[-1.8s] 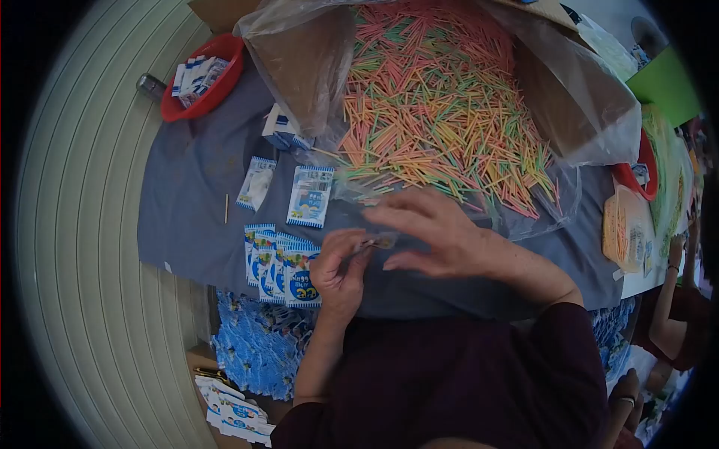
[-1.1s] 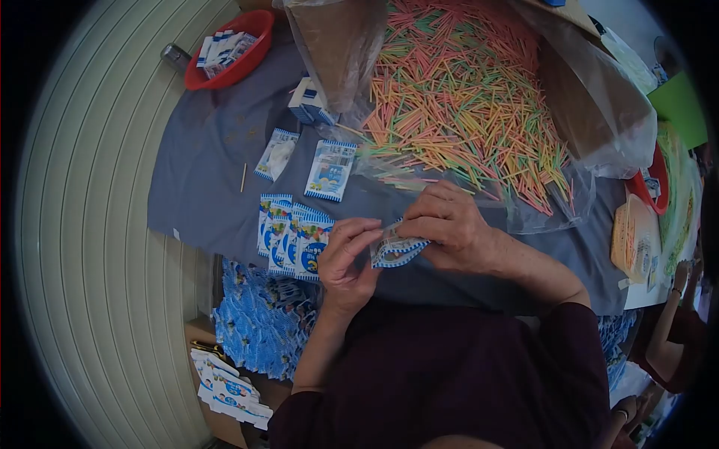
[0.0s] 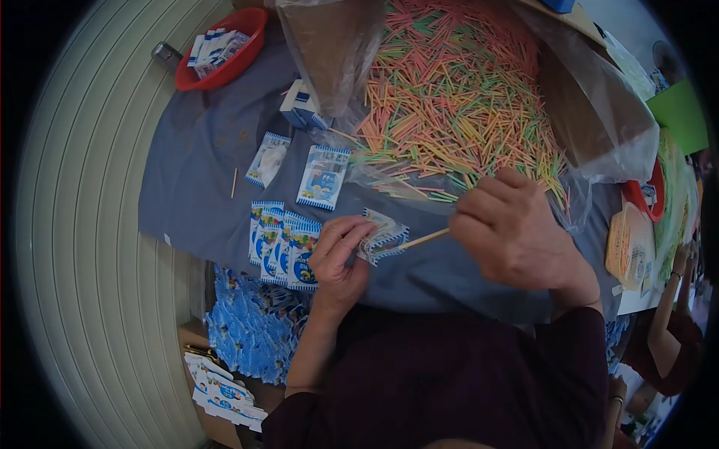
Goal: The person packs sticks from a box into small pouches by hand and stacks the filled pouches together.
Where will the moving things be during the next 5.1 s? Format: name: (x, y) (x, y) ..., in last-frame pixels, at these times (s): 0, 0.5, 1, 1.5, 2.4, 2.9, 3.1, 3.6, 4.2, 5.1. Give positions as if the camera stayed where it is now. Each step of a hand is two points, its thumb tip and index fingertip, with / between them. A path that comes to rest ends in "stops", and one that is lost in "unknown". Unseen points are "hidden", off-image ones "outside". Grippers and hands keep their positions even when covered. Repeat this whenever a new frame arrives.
blue and white pouch: (382, 237) (367, 252) (306, 264) (317, 255) (329, 255) stops
blue and white pouch: (324, 176) (324, 176) (324, 176) (324, 176) (327, 170) (328, 170) (329, 170) (328, 173) (328, 169) (439, 142)
bunch of colored sticks: hidden hidden hidden hidden hidden (478, 107) (497, 89) (449, 117) (461, 75) (527, 100)
left hand: (361, 247)/(371, 224) (384, 256)/(383, 239) (319, 274)/(314, 267) (317, 271)/(302, 241) (336, 196)/(333, 190) (332, 192)/(328, 189) (327, 192)/(325, 186) (317, 193)/(319, 190) (320, 192)/(319, 186) (430, 165)/(423, 153)
right hand: (468, 230)/(471, 226) (407, 258)/(401, 244) (390, 231)/(394, 225) (475, 130)/(484, 127) (463, 141)/(472, 125) (479, 123)/(476, 116) (488, 99)/(486, 101) (431, 115)/(429, 118) (439, 81)/(449, 89) (539, 71)/(477, 75)

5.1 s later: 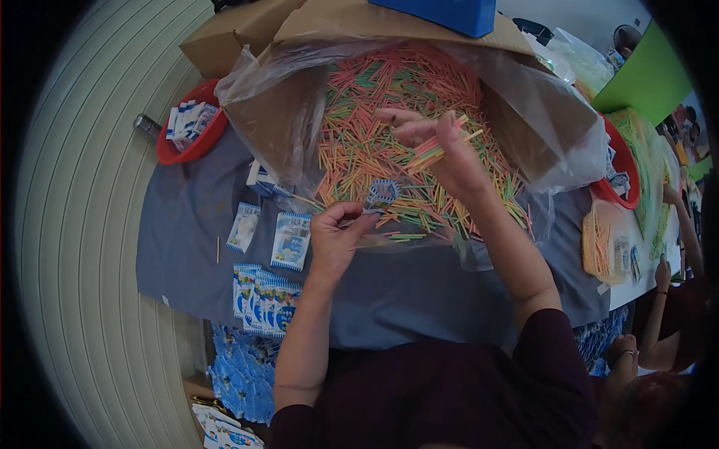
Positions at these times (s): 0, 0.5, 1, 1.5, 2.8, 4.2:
blue and white pouch: (380, 196) (393, 169) (380, 193) (289, 314) stops
bunch of colored sticks: hidden hidden hidden hidden (383, 152) (400, 164)
left hand: (374, 219)/(367, 210) (394, 183)/(390, 170) (366, 206)/(366, 192) (298, 324)/(288, 319) (292, 247)/(292, 246) (290, 252)/(284, 247)
right hand: (447, 114)/(391, 136) (394, 120)/(364, 140) (389, 204)/(376, 174) (356, 280)/(342, 266) (385, 167)/(390, 156) (382, 167)/(397, 172)

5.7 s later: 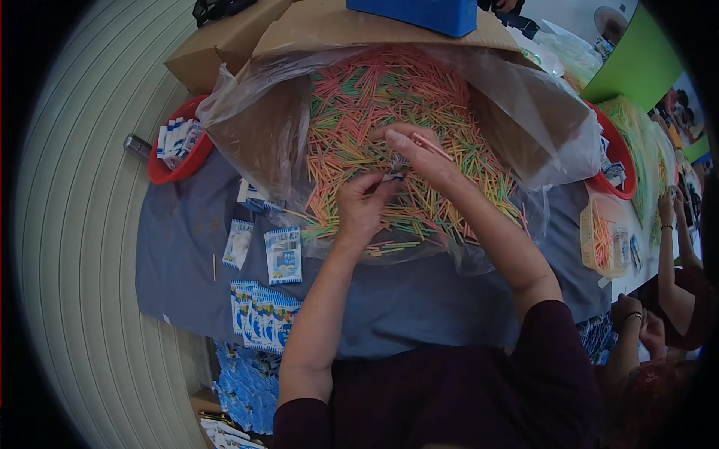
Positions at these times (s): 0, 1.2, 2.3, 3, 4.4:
blue and white pouch: (395, 171) (346, 315) (290, 326) (288, 320) (288, 320)
left hand: (395, 184)/(393, 176) (352, 299)/(346, 284) (287, 299)/(266, 277) (295, 268)/(294, 266) (283, 261)/(282, 259)
right hand: (386, 134)/(372, 141) (366, 312)/(342, 304) (402, 157)/(390, 147) (365, 151)/(359, 134) (389, 133)/(384, 150)

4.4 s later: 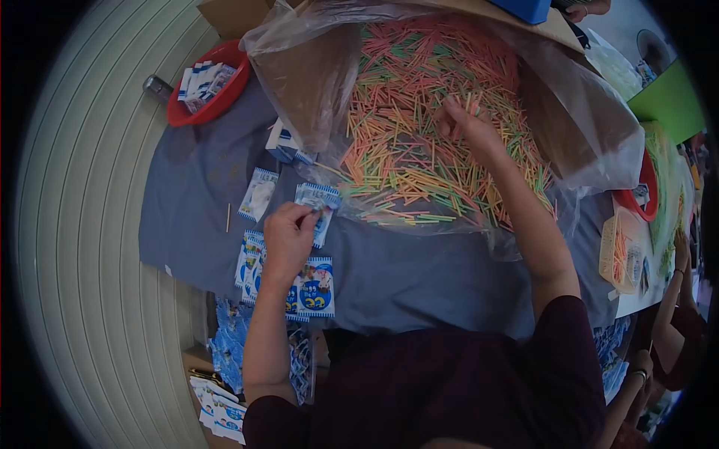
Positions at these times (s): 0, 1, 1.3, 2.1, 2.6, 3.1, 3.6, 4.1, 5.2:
blue and white pouch: (316, 205) (412, 172) (419, 165) (424, 158) (420, 151) (416, 149) (426, 138) (416, 123) (385, 230)
bunch of colored sticks: (467, 108) (518, 121) (472, 133) (453, 126) (478, 104) (447, 120) (443, 102) hidden hidden
left hand: (309, 218)/(308, 215) (407, 191)/(403, 183) (418, 182)/(415, 173) (414, 170)/(413, 158) (415, 168)/(409, 159) (417, 163)/(411, 154) (420, 148)/(416, 139) (409, 119)/(415, 110) (382, 250)/(374, 235)
right hand: (444, 101)/(436, 117) (494, 104)/(461, 104) (447, 117)/(412, 137) (439, 104)/(404, 135) (473, 83)/(439, 116) (424, 114)/(402, 138) (428, 81)/(400, 116) (445, 56)/(415, 50) (455, 147)/(447, 130)

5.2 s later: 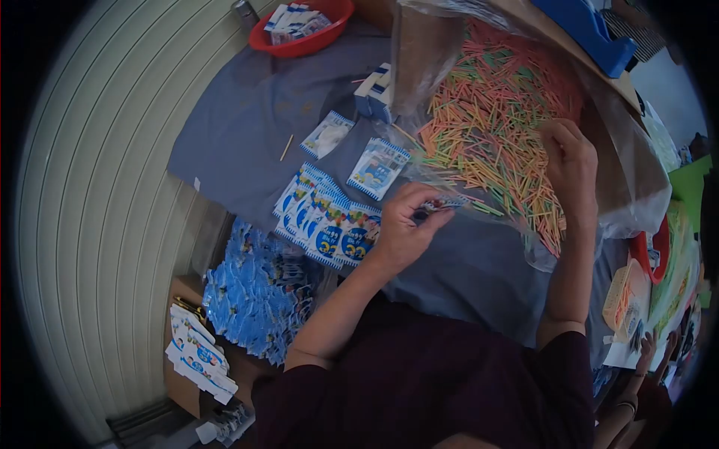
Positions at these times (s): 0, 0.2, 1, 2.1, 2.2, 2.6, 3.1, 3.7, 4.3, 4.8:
blue and white pouch: (440, 205) (439, 219) (368, 242) (388, 239) stops
blue and white pouch: (379, 168) (379, 168) (379, 168) (393, 159) (390, 161) (388, 159) (479, 142) (479, 151) (496, 139) (495, 122)
bunch of colored sticks: hidden hidden hidden (505, 95) (506, 100) (513, 120) (552, 117) (566, 128) (534, 126) (580, 118)
left hand: (449, 213)/(448, 197) (453, 228)/(453, 216) (355, 232)/(351, 216) (391, 165)/(386, 163) (391, 178)/(386, 173) (380, 177)/(379, 173) (470, 157)/(464, 153) (469, 162)/(463, 157) (488, 149)/(486, 139) (489, 136)/(491, 122)
right hand: (537, 144)/(536, 129) (464, 228)/(452, 201) (452, 192)/(457, 182) (486, 91)/(492, 88) (488, 95)/(498, 96) (495, 117)/(498, 119) (548, 96)/(514, 88) (553, 112)/(528, 103) (522, 108)/(488, 105) (582, 92)/(549, 80)

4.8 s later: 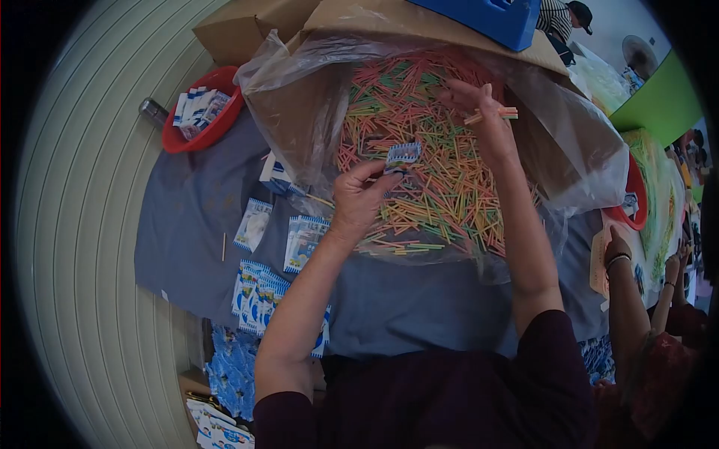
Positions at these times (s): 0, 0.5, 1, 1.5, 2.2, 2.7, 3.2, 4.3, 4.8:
blue and white pouch: (401, 159) (391, 188) (402, 180) (401, 192) (376, 296) (342, 330) (324, 321) stops
bunch of colored sticks: (494, 114) (429, 165) hidden hidden hidden hidden hidden hidden hidden
left hand: (397, 179)/(395, 163) (385, 202)/(380, 195) (399, 195)/(397, 185) (390, 208)/(388, 197) (357, 292)/(362, 274) (331, 341)/(333, 333) (317, 326)/(304, 305) (310, 247)/(310, 245) (304, 252)/(303, 252)
right hand: (487, 86)/(448, 84) (385, 165)/(368, 130) (392, 150)/(374, 127) (448, 105)/(439, 64) (392, 279)/(374, 279) (474, 185)/(466, 170) (463, 211)/(425, 189) (444, 157)/(447, 148) (443, 156)/(445, 155)

